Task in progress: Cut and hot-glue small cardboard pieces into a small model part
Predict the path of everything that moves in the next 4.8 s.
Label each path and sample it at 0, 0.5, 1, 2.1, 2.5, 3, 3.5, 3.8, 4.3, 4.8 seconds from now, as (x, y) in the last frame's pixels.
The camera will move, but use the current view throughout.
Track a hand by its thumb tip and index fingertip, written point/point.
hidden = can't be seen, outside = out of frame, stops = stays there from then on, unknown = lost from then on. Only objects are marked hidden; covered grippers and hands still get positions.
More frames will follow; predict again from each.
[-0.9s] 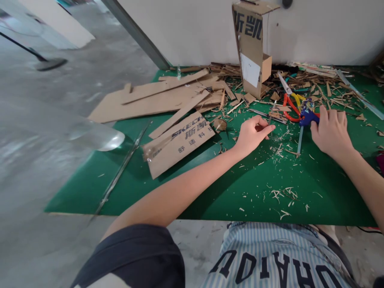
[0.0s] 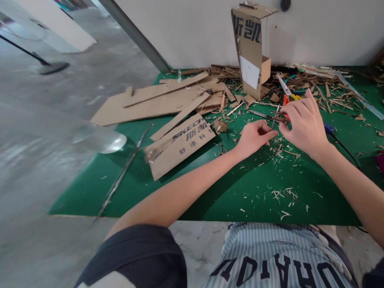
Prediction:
small cardboard piece on a thin stick: (274, 122) (276, 122) (277, 123) (278, 125) (278, 123) (280, 124) (279, 125) (280, 125) (280, 126) (280, 123)
right hand: (284, 122)/(275, 113) (285, 124)/(275, 118) (283, 126)/(276, 118) (281, 125)/(276, 124) (280, 126)/(275, 120) (282, 126)/(277, 123) (281, 127)/(278, 125) (281, 126)/(276, 124) (280, 124)/(274, 124) (282, 125)/(278, 123)

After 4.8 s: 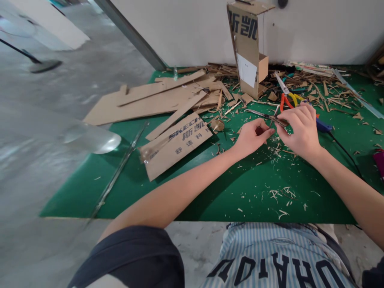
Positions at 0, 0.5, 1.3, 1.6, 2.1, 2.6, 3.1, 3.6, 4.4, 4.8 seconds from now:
blue hot glue gun: (320, 126) (320, 126) (320, 126) (320, 126) (320, 126) (320, 126) (320, 126) (320, 126) (309, 114) (314, 114)
small cardboard piece on a thin stick: (277, 122) (277, 122) (276, 120) (275, 120) (275, 119) (276, 121) (274, 122) (276, 116) (268, 111) (270, 112)
left hand: (276, 130)/(266, 134) (275, 131)/(264, 135) (275, 130)/(266, 135) (273, 129)/(264, 133) (276, 131)/(265, 135) (277, 130)/(270, 135) (276, 133)/(268, 138) (275, 128)/(271, 135) (270, 122)/(267, 129) (267, 121)/(267, 130)
right hand: (279, 123)/(275, 121) (278, 121)/(276, 124) (280, 119)/(276, 122) (276, 124)/(274, 118) (281, 121)/(277, 120) (281, 121)/(277, 121) (280, 121)/(274, 122) (282, 119)/(275, 108) (313, 123)/(316, 114) (298, 126)/(301, 129)

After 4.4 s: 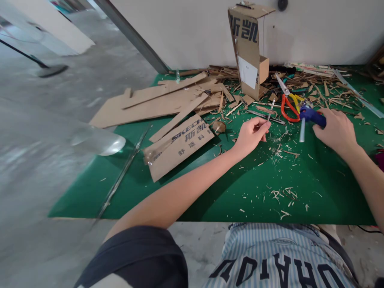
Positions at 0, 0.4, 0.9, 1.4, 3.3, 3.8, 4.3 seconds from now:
small cardboard piece on a thin stick: (269, 112) (271, 113) (275, 116) (276, 118) (274, 117) stops
right hand: (315, 123)/(317, 114) (299, 127)/(302, 130) (307, 126)/(309, 131) (304, 127)/(308, 132) (301, 130)/(312, 136) unknown

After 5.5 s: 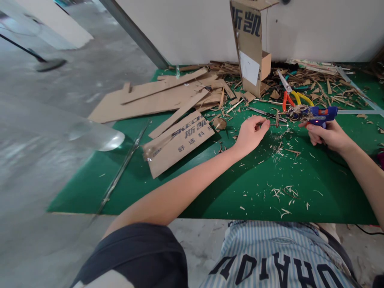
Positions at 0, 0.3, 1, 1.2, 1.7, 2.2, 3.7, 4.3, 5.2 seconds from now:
small cardboard piece on a thin stick: (277, 118) (278, 119) (276, 113) (276, 114) (278, 118) (279, 118) (277, 119) (276, 124) (278, 126)
right hand: (305, 126)/(301, 129) (305, 126)/(302, 127) (303, 129)/(302, 132) (303, 132)/(302, 133) (308, 124)/(303, 127) (308, 125)/(303, 128) (304, 131)/(305, 134) (307, 130)/(306, 133) (308, 129)/(310, 135)

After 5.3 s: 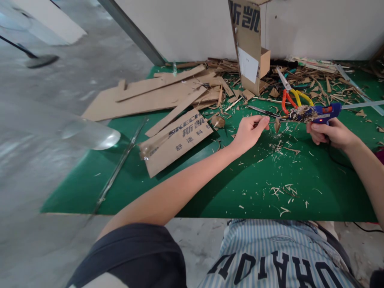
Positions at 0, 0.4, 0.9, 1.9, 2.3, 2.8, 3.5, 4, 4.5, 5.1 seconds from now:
right hand: (308, 126)/(310, 132) (308, 127)/(318, 136) (310, 128)/(325, 140) (311, 129)/(309, 134) (310, 130)/(308, 134) (310, 128)/(309, 133) (308, 129)/(308, 133) (310, 128)/(311, 134) (311, 128)/(321, 137) (309, 127)/(320, 136)

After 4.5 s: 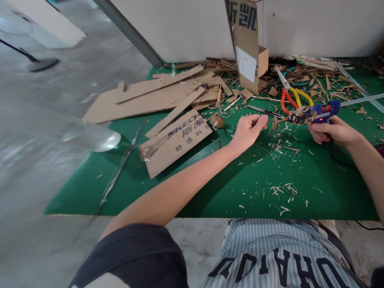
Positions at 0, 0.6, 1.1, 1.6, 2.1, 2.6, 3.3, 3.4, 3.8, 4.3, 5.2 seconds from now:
right hand: (310, 127)/(320, 135) (309, 126)/(320, 134) (310, 126)/(321, 135) (309, 127)/(306, 130) (312, 127)/(308, 132) (310, 126)/(310, 132) (310, 126)/(323, 135) (310, 126)/(323, 135) (309, 127)/(324, 137) stops

